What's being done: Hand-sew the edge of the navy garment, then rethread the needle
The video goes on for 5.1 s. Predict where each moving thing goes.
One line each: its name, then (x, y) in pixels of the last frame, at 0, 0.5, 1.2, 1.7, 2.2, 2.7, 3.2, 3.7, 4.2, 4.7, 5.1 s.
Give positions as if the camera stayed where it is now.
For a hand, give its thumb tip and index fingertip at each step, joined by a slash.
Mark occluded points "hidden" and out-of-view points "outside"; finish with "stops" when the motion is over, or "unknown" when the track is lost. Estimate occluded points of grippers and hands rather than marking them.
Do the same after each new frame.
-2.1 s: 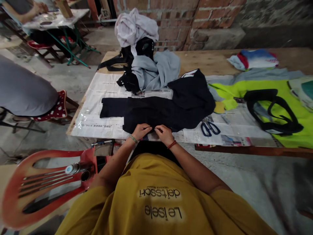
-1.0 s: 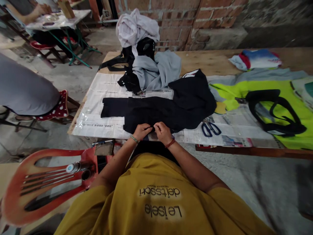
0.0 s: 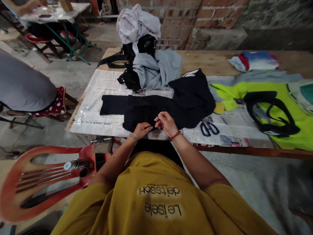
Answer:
sewing needle with thread: (157, 117) (156, 113) (162, 120) (166, 120) (152, 132) (152, 131) (152, 131) (151, 129) (150, 128) (150, 124) (149, 124)
left hand: (154, 127)/(152, 130) (153, 127)/(152, 129) (149, 131)/(149, 130) (147, 128)/(147, 128) (147, 128)/(147, 128) (149, 130)/(150, 129) (147, 131)/(150, 129) (149, 130)/(151, 130) stops
right hand: (159, 114)/(160, 115) (158, 118)/(155, 117) (165, 120)/(163, 120) (169, 121)/(167, 120) (154, 132)/(151, 134) (153, 132)/(151, 132) (153, 133)/(153, 133) (153, 131)/(152, 131) (152, 131)/(150, 132) (168, 125)/(165, 122) (150, 124)/(149, 126)

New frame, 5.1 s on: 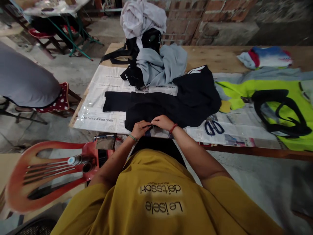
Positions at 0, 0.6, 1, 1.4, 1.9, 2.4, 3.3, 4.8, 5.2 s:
sewing needle with thread: (151, 122) (151, 120) (155, 120) (152, 122) (153, 119) (157, 114) (160, 121) (153, 134) (152, 133)
left hand: (150, 126)/(153, 125) (150, 125)/(152, 124) (150, 125)/(152, 124) (150, 125)/(152, 125) (151, 125)/(152, 125) (151, 126)/(153, 126) (151, 126)/(152, 126) (147, 137)/(149, 137) (148, 137)/(149, 137)
right hand: (152, 122)/(151, 124) (152, 120)/(152, 119) (155, 117)/(155, 121) (152, 122)/(151, 123) (152, 117)/(153, 118) (157, 110)/(157, 112) (161, 122)/(158, 121) (158, 133)/(154, 134) (157, 134)/(153, 135)

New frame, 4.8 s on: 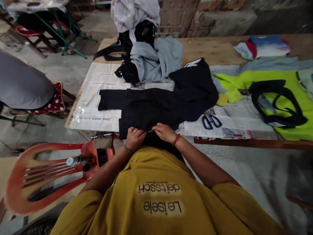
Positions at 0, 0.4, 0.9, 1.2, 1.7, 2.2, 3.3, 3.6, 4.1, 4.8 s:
sewing needle with thread: (151, 131) (150, 130) (149, 126) (149, 125) (147, 125) (153, 130) (148, 122) (149, 121) (149, 118) (155, 109)
left hand: (145, 134)/(146, 134) (145, 134)/(147, 134) (146, 131)/(147, 132) (145, 130)/(148, 131) (146, 126)/(147, 127) (147, 120)/(148, 120) stops
right hand: (155, 130)/(151, 130) (154, 131)/(150, 131) (150, 125)/(148, 125) (149, 123)/(150, 126) (148, 124)/(147, 127) (155, 131)/(153, 133) (149, 123)/(148, 123) (150, 121)/(148, 123) (151, 117)/(150, 118) (156, 105)/(157, 107)

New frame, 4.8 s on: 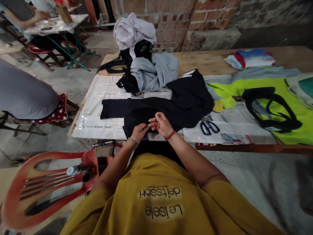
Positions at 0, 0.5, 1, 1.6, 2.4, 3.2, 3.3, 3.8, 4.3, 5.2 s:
sewing needle with thread: (155, 117) (154, 115) (155, 130) (159, 124) (158, 123) (147, 134) (148, 134) (149, 134) stops
left hand: (149, 127)/(149, 129) (148, 127)/(149, 129) (148, 127)/(149, 129) (143, 130)/(143, 131) (143, 130)/(142, 131) (143, 131)/(143, 130) (144, 132)/(144, 130) (145, 132)/(145, 131) stops
right hand: (155, 113)/(156, 114) (156, 114)/(156, 114) (156, 131)/(153, 131) (160, 125)/(158, 124) (160, 124)/(158, 123) (149, 135)/(146, 136) (149, 135)/(146, 135) (150, 135)/(148, 136) (149, 134)/(147, 136) (149, 132)/(147, 135)

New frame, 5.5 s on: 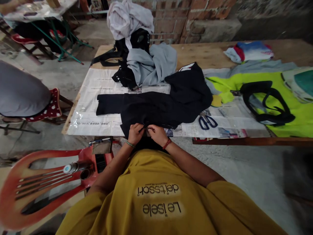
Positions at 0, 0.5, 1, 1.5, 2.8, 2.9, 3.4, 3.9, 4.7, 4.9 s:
sewing needle with thread: (147, 127) (151, 119) (146, 124) (147, 125) (151, 123) (153, 120) (148, 119) (161, 126) stops
left hand: (144, 128)/(145, 127) (143, 128)/(145, 126) (144, 128)/(146, 127) (143, 128)/(146, 126) (145, 130)/(146, 130) (145, 131)/(147, 131) (146, 130)/(146, 130) (144, 130)/(146, 129) (130, 126)/(135, 125) (128, 118)/(132, 118)
right hand: (150, 129)/(146, 128) (152, 121)/(148, 116) (145, 125)/(144, 124) (146, 125)/(146, 125) (150, 119)/(152, 119) (151, 116)/(154, 117) (147, 117)/(146, 117) (166, 124)/(163, 121) (180, 125)/(176, 124) (184, 122)/(179, 121)

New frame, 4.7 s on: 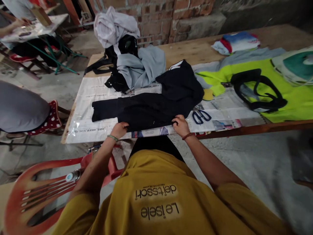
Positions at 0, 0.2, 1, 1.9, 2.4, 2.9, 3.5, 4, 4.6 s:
sewing needle with thread: (154, 123) (154, 123) (154, 123) (141, 124) (144, 119) (141, 123) (143, 131) (142, 133) (141, 134)
left hand: (126, 129)/(131, 128) (123, 122)/(127, 121) (126, 139)/(130, 135) (137, 143)/(139, 144) (136, 137)/(136, 136) unknown
right hand: (175, 123)/(171, 122) (177, 119)/(173, 118) (187, 122)/(182, 121) (145, 126)/(144, 125) (147, 120)/(146, 121) (146, 126)/(144, 124) (148, 131)/(145, 131) (149, 133)/(146, 134) (149, 133)/(146, 134)

